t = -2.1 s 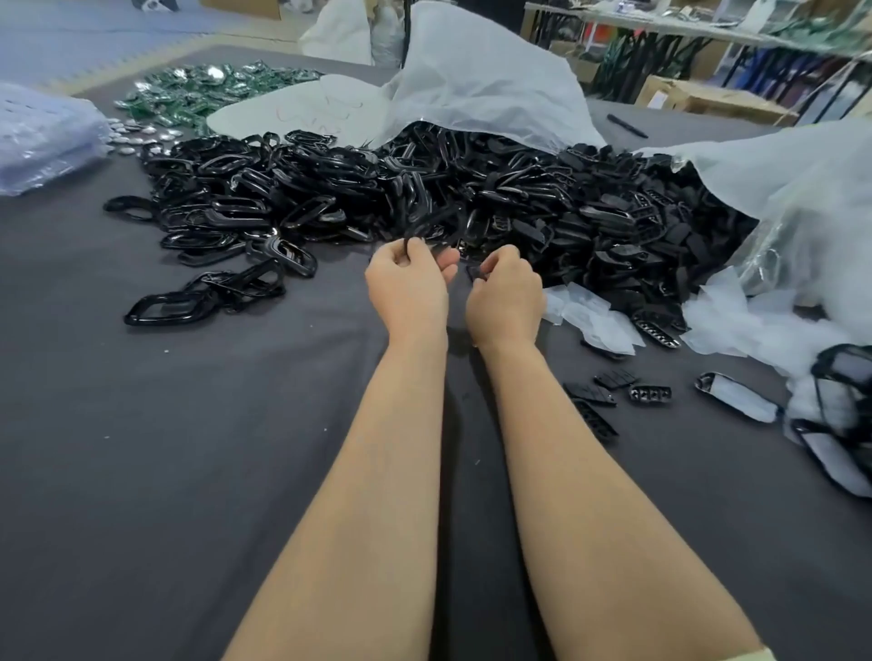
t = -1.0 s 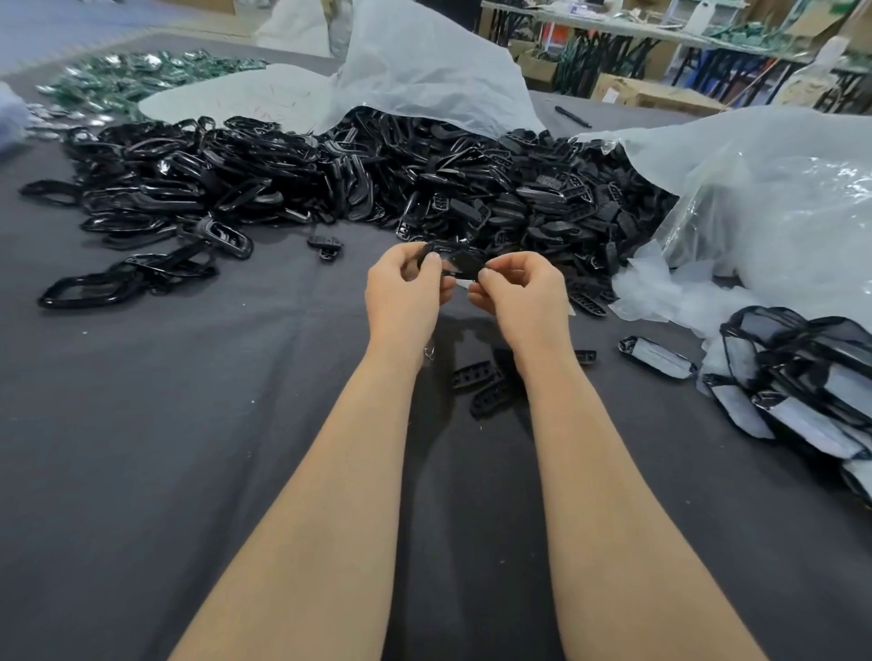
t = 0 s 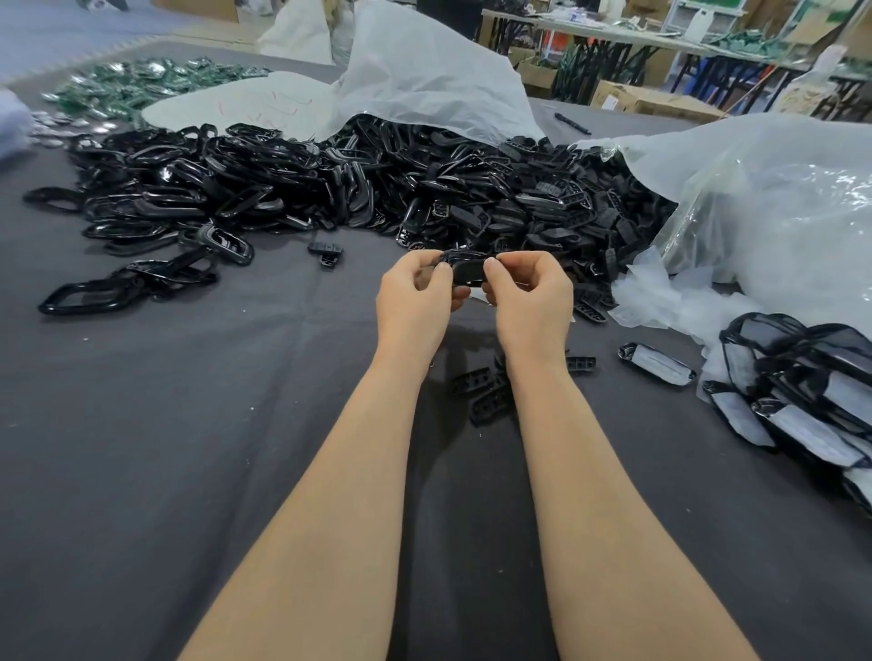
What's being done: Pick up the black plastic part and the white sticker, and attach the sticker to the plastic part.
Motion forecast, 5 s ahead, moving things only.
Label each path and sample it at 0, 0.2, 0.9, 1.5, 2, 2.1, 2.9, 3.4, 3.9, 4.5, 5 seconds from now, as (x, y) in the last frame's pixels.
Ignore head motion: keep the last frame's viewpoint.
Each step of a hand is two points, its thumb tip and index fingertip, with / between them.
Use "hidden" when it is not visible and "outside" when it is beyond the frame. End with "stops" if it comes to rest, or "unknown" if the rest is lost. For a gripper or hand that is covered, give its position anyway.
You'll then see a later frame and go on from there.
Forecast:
glossy black oval plastic frame: (466, 267) (467, 267) (463, 268) (413, 250) (428, 254) (430, 254) (441, 259) (457, 253) (441, 250) (473, 256) (481, 259)
small black plastic insert: (470, 271) (470, 271) (467, 270) (419, 250) (434, 254) (435, 254) (446, 259) (444, 255) (443, 251) hidden hidden
translucent white sticker: hidden hidden hidden (474, 283) (487, 274) (499, 266) (488, 234) (465, 267) (487, 254) (480, 260) (483, 260)
left hand: (442, 263)/(449, 250) (446, 262)/(450, 250) (448, 266)/(454, 253) (399, 258)/(392, 244) (417, 256)/(414, 243) (419, 255)/(415, 243) (429, 257)/(426, 242) (439, 261)/(442, 244) (423, 257)/(419, 242) (462, 265)/(462, 249) (466, 266)/(468, 250)
right hand: (489, 259)/(495, 259) (488, 260)/(495, 263) (479, 267)/(491, 267) (474, 302)/(458, 289) (499, 270)/(494, 271) (515, 262)/(505, 255) (503, 243)/(506, 231) (486, 262)/(483, 261) (500, 250)/(501, 241) (497, 254)/(498, 254) (505, 255)/(517, 254)

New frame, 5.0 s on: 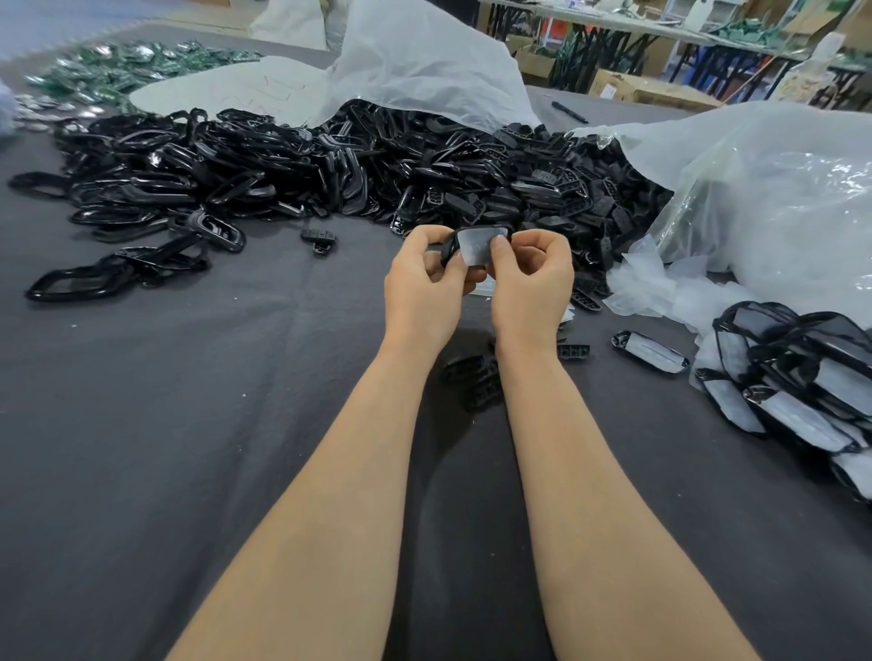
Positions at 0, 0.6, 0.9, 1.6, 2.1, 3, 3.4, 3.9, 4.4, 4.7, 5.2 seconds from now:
glossy black oval plastic frame: (476, 245) (472, 250) (471, 253) (468, 254) (461, 253) (462, 258) (449, 266) (457, 265) stops
translucent white sticker: (478, 247) (475, 251) (473, 254) (472, 254) (465, 252) (464, 257) (446, 266) (459, 267) (463, 260) stops
left hand: (461, 253)/(463, 236) (457, 255)/(460, 234) (453, 258)/(452, 236) (445, 258)/(447, 236) (444, 253)/(441, 234) (464, 255)/(463, 240) (446, 260)/(453, 247) (435, 257)/(461, 243) (447, 256)/(457, 236) (446, 263)/(448, 242) (454, 265)/(451, 245)
right hand: (500, 241)/(512, 240) (491, 248)/(491, 244) (490, 252)/(492, 251) (487, 256)/(478, 260) (481, 257)/(479, 252) (491, 247)/(485, 243) (466, 259)/(461, 253) (482, 256)/(471, 249) (482, 260)/(477, 247) stops

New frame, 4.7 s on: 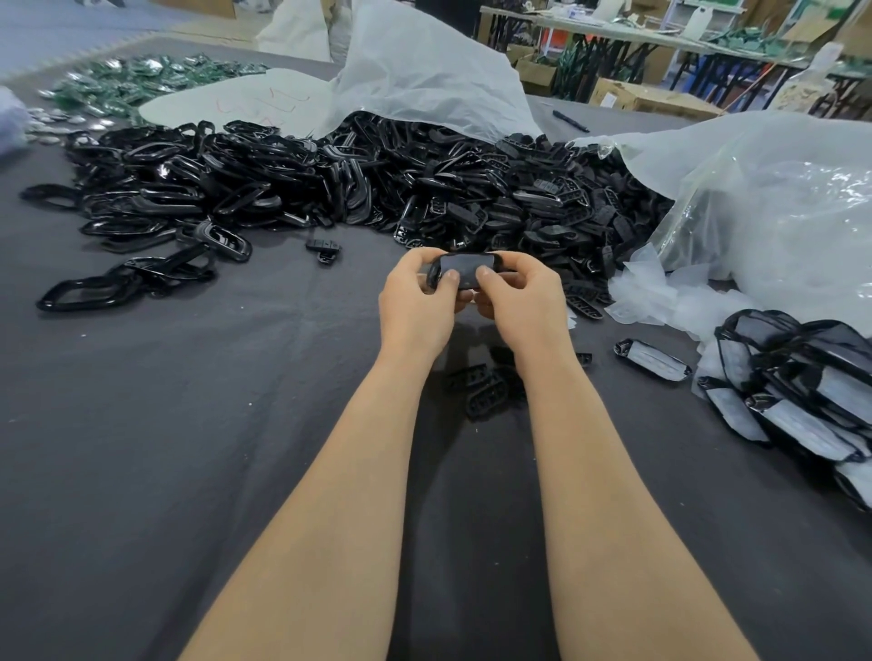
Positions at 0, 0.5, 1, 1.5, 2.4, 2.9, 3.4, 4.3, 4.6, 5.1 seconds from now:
glossy black oval plastic frame: (463, 270) (464, 272) (469, 272) (469, 277) (466, 276) (470, 274) (464, 270) (462, 270) (485, 266) (851, 343)
translucent white sticker: (466, 268) (467, 271) (472, 268) (472, 274) (469, 275) (473, 272) (467, 269) (465, 270) (488, 266) (855, 344)
left hand: (449, 272)/(450, 251) (456, 273)/(454, 255) (459, 274)/(456, 257) (464, 275)/(465, 260) (458, 276)/(455, 260) (463, 277)/(454, 252) (441, 275)/(447, 248) (436, 279)/(443, 248) (472, 261)/(469, 241) (831, 327)/(809, 316)
right hand: (480, 271)/(476, 258) (480, 271)/(478, 263) (477, 272)/(481, 260) (481, 270)/(479, 264) (483, 273)/(473, 260) (486, 271)/(482, 258) (483, 279)/(478, 250) (486, 274)/(483, 246) (510, 269)/(508, 250) outside

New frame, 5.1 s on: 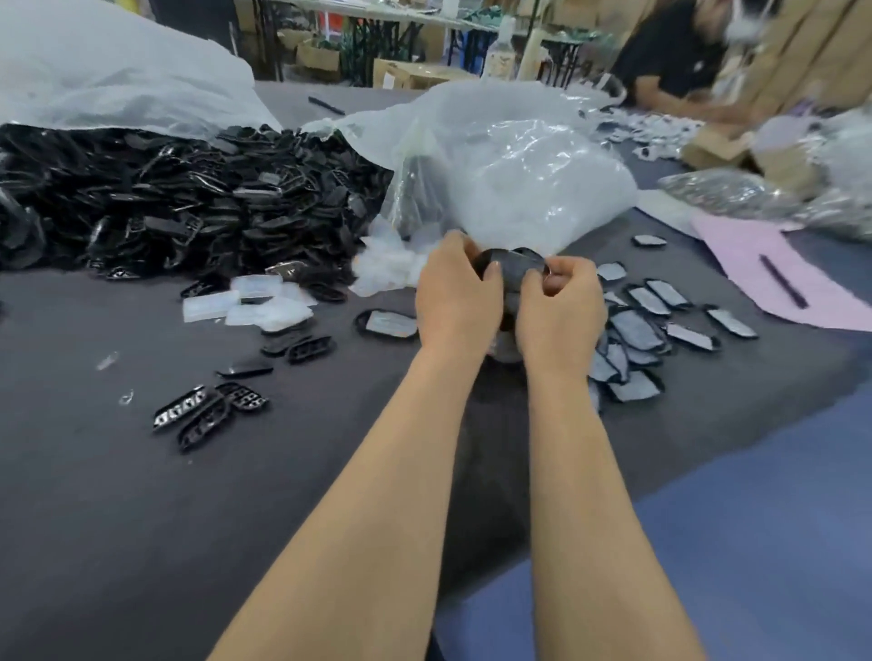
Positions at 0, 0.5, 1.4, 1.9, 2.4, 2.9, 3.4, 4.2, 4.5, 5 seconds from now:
glossy black oval plastic frame: hidden hidden hidden hidden outside (88, 287) (91, 291) (113, 288) (113, 288) (45, 289)
small black plastic insert: (245, 369) (245, 369) (245, 369) (245, 369) (245, 369) (245, 369) (233, 369) (192, 261) (177, 301) (168, 303)
left hand: (493, 258)/(479, 254) (423, 236)/(414, 236) outside outside outside (96, 289)/(83, 280) (74, 301)/(77, 292) (107, 297)/(101, 278) (100, 300)/(95, 281) (56, 312)/(46, 293)
right hand: (539, 268)/(548, 260) (473, 252)/(477, 232) outside outside outside (252, 262)/(239, 253) (223, 378)/(231, 363) (182, 268)/(188, 267) (219, 277)/(213, 264) (193, 313)/(176, 314)

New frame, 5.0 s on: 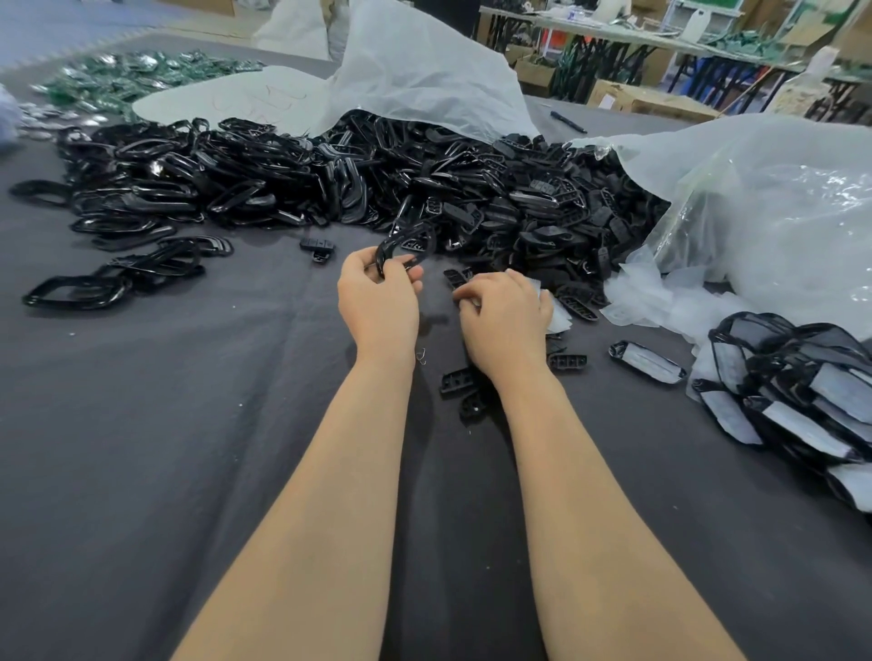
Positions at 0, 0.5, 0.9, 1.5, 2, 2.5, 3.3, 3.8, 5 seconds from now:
glossy black oval plastic frame: (401, 248) (402, 248) (407, 249) (441, 259) (447, 262) (469, 268) (450, 266) (420, 254) (438, 261)
small black plastic insert: (456, 281) (443, 296) (443, 301) (510, 245) (455, 262) (474, 269) (457, 266) (427, 253) (445, 260)
translucent white sticker: (477, 295) (477, 295) (477, 295) (477, 295) (477, 295) (477, 295) (477, 295) (471, 300) (525, 256)
left hand: (383, 266)/(386, 250) (385, 269)/(385, 250) (389, 268)/(393, 250) (418, 270)/(425, 254) (430, 256)/(435, 255) (452, 274)/(453, 259) (435, 263)/(437, 252) (403, 256)/(401, 243) (422, 260)/(420, 246)
right hand: (470, 295)/(449, 291) (450, 297)/(437, 287) (444, 302)/(441, 279) (513, 252)/(513, 235) (473, 264)/(456, 245) (502, 259)/(498, 254) (531, 263)/(517, 255) (465, 293)/(471, 286) (548, 250)/(542, 250)

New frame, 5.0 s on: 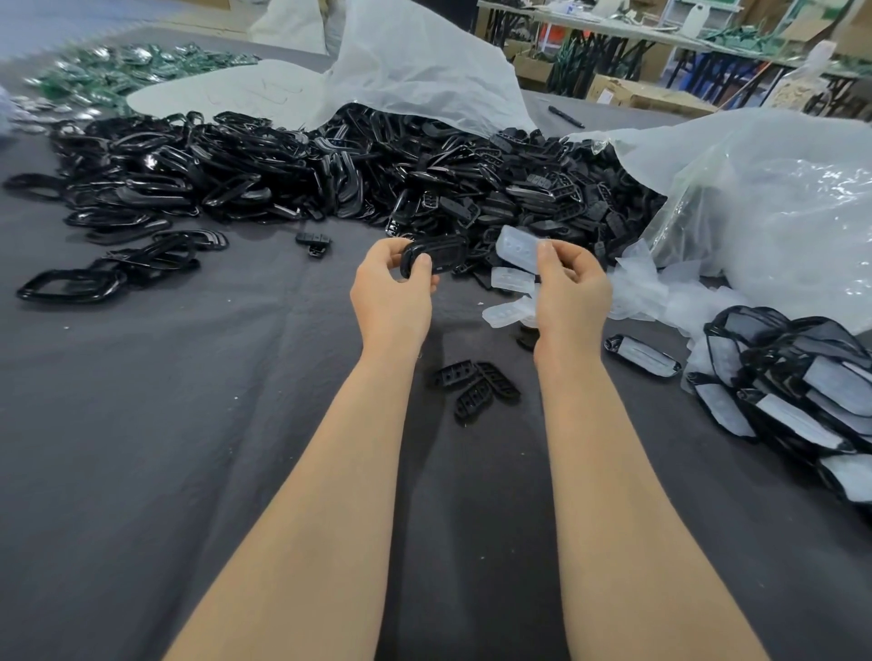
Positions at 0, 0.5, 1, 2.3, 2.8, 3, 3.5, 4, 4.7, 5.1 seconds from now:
glossy black oval plastic frame: (433, 255) (436, 250) (436, 250) (451, 249) (476, 256) (479, 255) (480, 257) (478, 264) (477, 262) (469, 261)
translucent white sticker: (520, 249) (526, 256) (523, 263) (459, 270) (480, 257) (483, 255) (483, 257) (482, 265) (480, 262) (471, 261)
left hand: (417, 254)/(415, 240) (421, 253)/(414, 240) (420, 252)/(411, 239) (438, 257)/(437, 234) (472, 259)/(467, 248) (475, 258)/(466, 248) (472, 262)/(468, 248) (470, 266)/(470, 249) (451, 246)/(461, 247) (460, 263)/(457, 248)
right hand: (543, 243)/(537, 244) (527, 263)/(545, 248) (524, 272)/(547, 251) (480, 261)/(475, 259) (498, 251)/(498, 248) (499, 252)/(513, 245) (495, 256)/(501, 243) (495, 261)/(491, 256) (497, 259)/(494, 255) (493, 254)/(504, 247)

